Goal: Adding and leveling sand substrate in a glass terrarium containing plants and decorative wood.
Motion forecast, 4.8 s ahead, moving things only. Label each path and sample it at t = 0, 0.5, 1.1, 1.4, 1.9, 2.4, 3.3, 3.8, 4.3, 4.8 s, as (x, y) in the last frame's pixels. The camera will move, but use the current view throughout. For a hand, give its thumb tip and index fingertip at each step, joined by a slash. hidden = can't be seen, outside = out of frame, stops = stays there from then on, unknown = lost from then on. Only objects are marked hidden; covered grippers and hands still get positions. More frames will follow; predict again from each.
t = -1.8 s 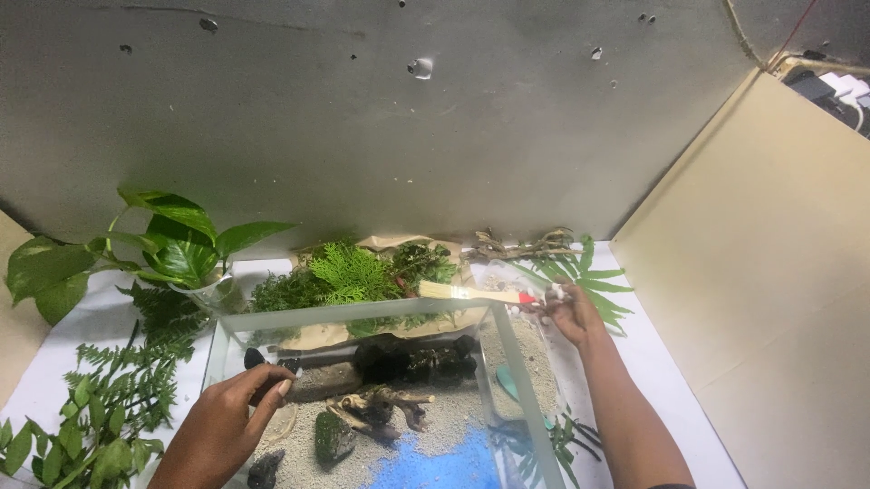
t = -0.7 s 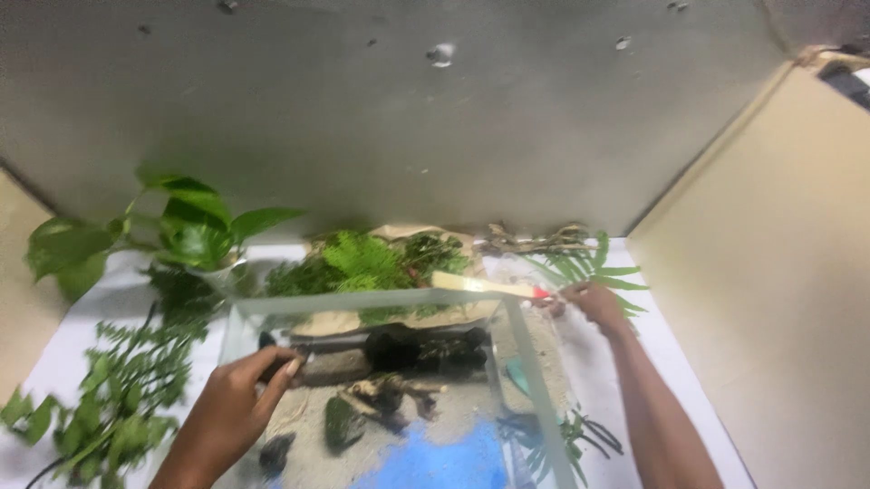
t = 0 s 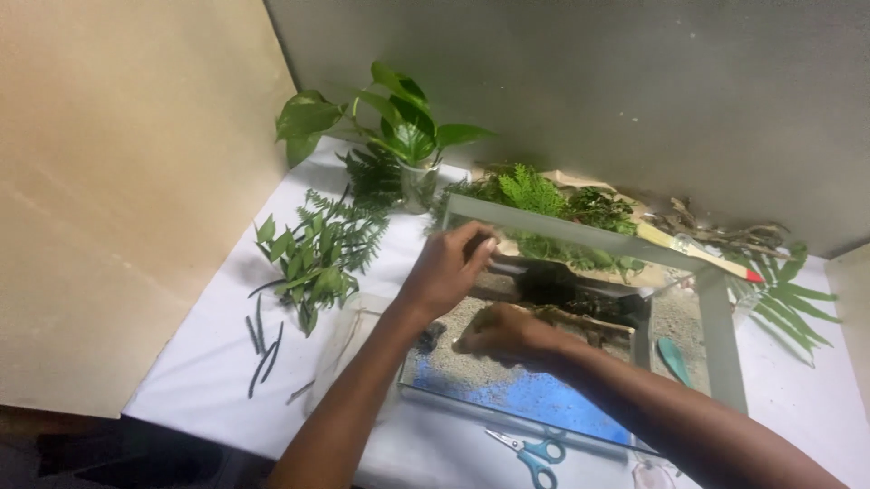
handful of white pebbles: (455, 344) (457, 356) (459, 367) (460, 371) (431, 365) (417, 361) (418, 359) hidden hidden hidden
left hand: (491, 248)/(493, 246) (492, 246)/(499, 243) (495, 245)/(499, 246) (492, 242)/(496, 242) (493, 247)/(496, 245) (491, 254)/(496, 251) (489, 256)/(495, 251) (468, 289)/(474, 293) (459, 298)/(464, 309) (459, 298)/(467, 307)
right hand: (467, 348)/(469, 350) (433, 356)/(439, 362) (429, 348)/(440, 366) (438, 369)/(445, 376) (426, 368)/(427, 353) (422, 372)/(418, 358) (435, 376)/(428, 372) (450, 372)/(435, 365) (437, 363)/(428, 352) (453, 376)/(440, 369)

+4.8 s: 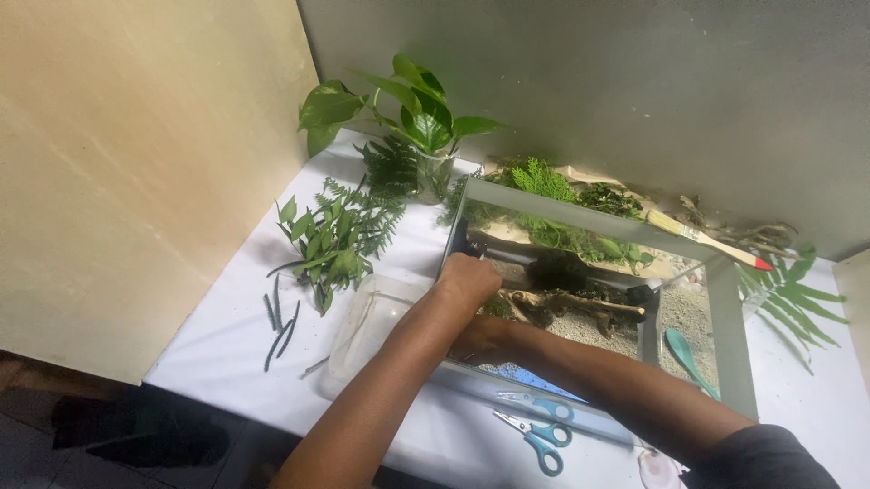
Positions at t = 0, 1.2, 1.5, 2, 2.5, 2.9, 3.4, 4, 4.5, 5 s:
right hand: (464, 365)/(451, 358) (459, 340)/(451, 336) (465, 350)/(455, 345) (464, 373)/(450, 370) (476, 374)/(466, 372) (487, 366)/(481, 365) (472, 359)/(469, 361) (471, 351)/(457, 351) (460, 353)/(469, 358) (463, 352)/(469, 348)

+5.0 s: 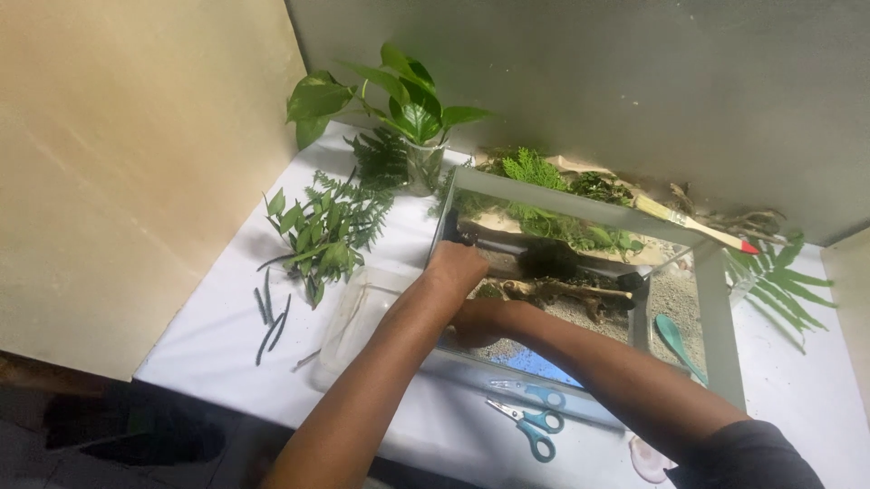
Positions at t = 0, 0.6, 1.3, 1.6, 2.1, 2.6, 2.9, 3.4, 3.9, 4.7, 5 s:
left hand: (463, 268)/(467, 276) (461, 269)/(467, 279) (461, 267)/(468, 280) (461, 269)/(467, 278) (462, 266)/(468, 277) (464, 265)/(470, 276) (462, 267)/(467, 279) (461, 269)/(467, 280) (470, 263)/(472, 273) (450, 302)/(449, 297) (454, 303)/(449, 300)
right hand: (455, 340)/(461, 335) (465, 346)/(445, 345) (475, 350)/(452, 340) (467, 351)/(446, 343) (467, 347)/(430, 337) (474, 345)/(437, 336) (463, 348)/(440, 347) (414, 352)/(409, 341) (460, 328)/(465, 324) (457, 335)/(453, 333) (459, 339)/(454, 335)

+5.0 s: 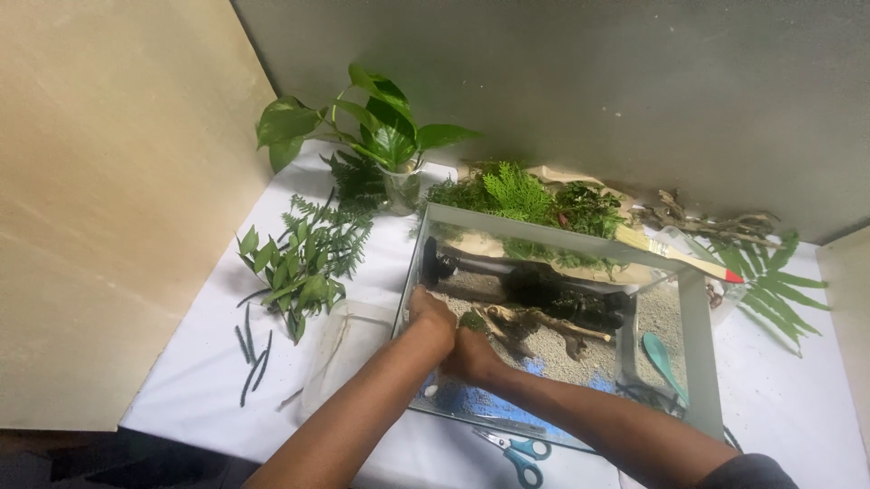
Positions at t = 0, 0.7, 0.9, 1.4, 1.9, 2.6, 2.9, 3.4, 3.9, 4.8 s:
left hand: (437, 333)/(433, 327) (435, 333)/(433, 330) (437, 336)/(436, 331) (435, 337)/(434, 332) (441, 338)/(436, 332) (443, 343)/(437, 326) (437, 312)/(444, 301) (439, 310)/(440, 310) (447, 332)/(460, 322) (442, 319)/(445, 323)
right hand: (444, 368)/(439, 363) (442, 374)/(444, 376) (436, 372)/(439, 379) (440, 371)/(441, 376) (432, 372)/(435, 380) (436, 368)/(440, 378) (432, 385)/(430, 383) (441, 348)/(454, 352) (445, 341)/(451, 348) (435, 350)/(447, 356)

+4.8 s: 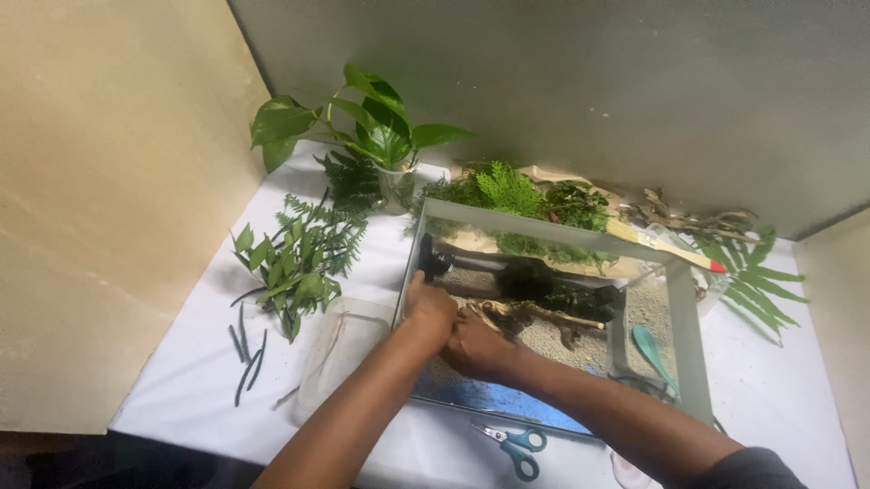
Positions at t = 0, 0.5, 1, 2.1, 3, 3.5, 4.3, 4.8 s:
teal plastic spoon: (648, 349) (648, 349) (649, 349) (650, 348) (752, 334) (581, 317) hidden hidden
left hand: (438, 316)/(440, 320) (453, 275)/(454, 286) (460, 285)/(465, 281) (465, 286)/(470, 282) (468, 249)/(478, 237) (471, 243)/(478, 233) (470, 234)/(475, 229) (469, 234)/(475, 230)
right hand: (431, 347)/(443, 352) (729, 317)/(729, 284) (674, 378)/(669, 370) (681, 355)/(669, 362) (764, 367)/(758, 368) (611, 362)/(605, 359) (484, 336)/(464, 323) (490, 341)/(471, 325)

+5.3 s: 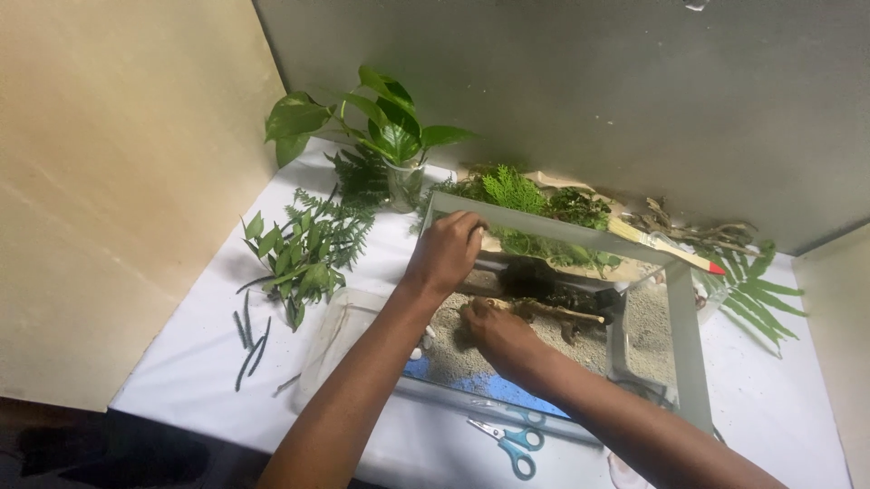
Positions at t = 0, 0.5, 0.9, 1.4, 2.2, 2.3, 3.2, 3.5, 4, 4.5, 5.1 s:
teal plastic spoon: hidden hidden (432, 347) (434, 363) (570, 351) (705, 353) (689, 362) (685, 364) (694, 369) (722, 348) (681, 342)
left hand: (476, 228)/(483, 226) (475, 230)/(483, 224) (476, 234)/(484, 227) (475, 234)/(484, 229) (474, 318)/(469, 319) (466, 324)/(468, 323) (459, 322)/(459, 308) (463, 322)/(462, 310) (463, 320)/(463, 305) (459, 312)/(462, 305) (449, 294)/(473, 290)
right hand: (480, 340)/(468, 330) (472, 343)/(461, 338) (463, 347)/(452, 347) (456, 357)/(448, 366) (620, 396)/(602, 378) (742, 416)/(724, 388) (687, 365)/(690, 369) (690, 369)/(687, 380) (706, 365)/(704, 367) (732, 368)/(733, 363) (705, 384)/(714, 381)

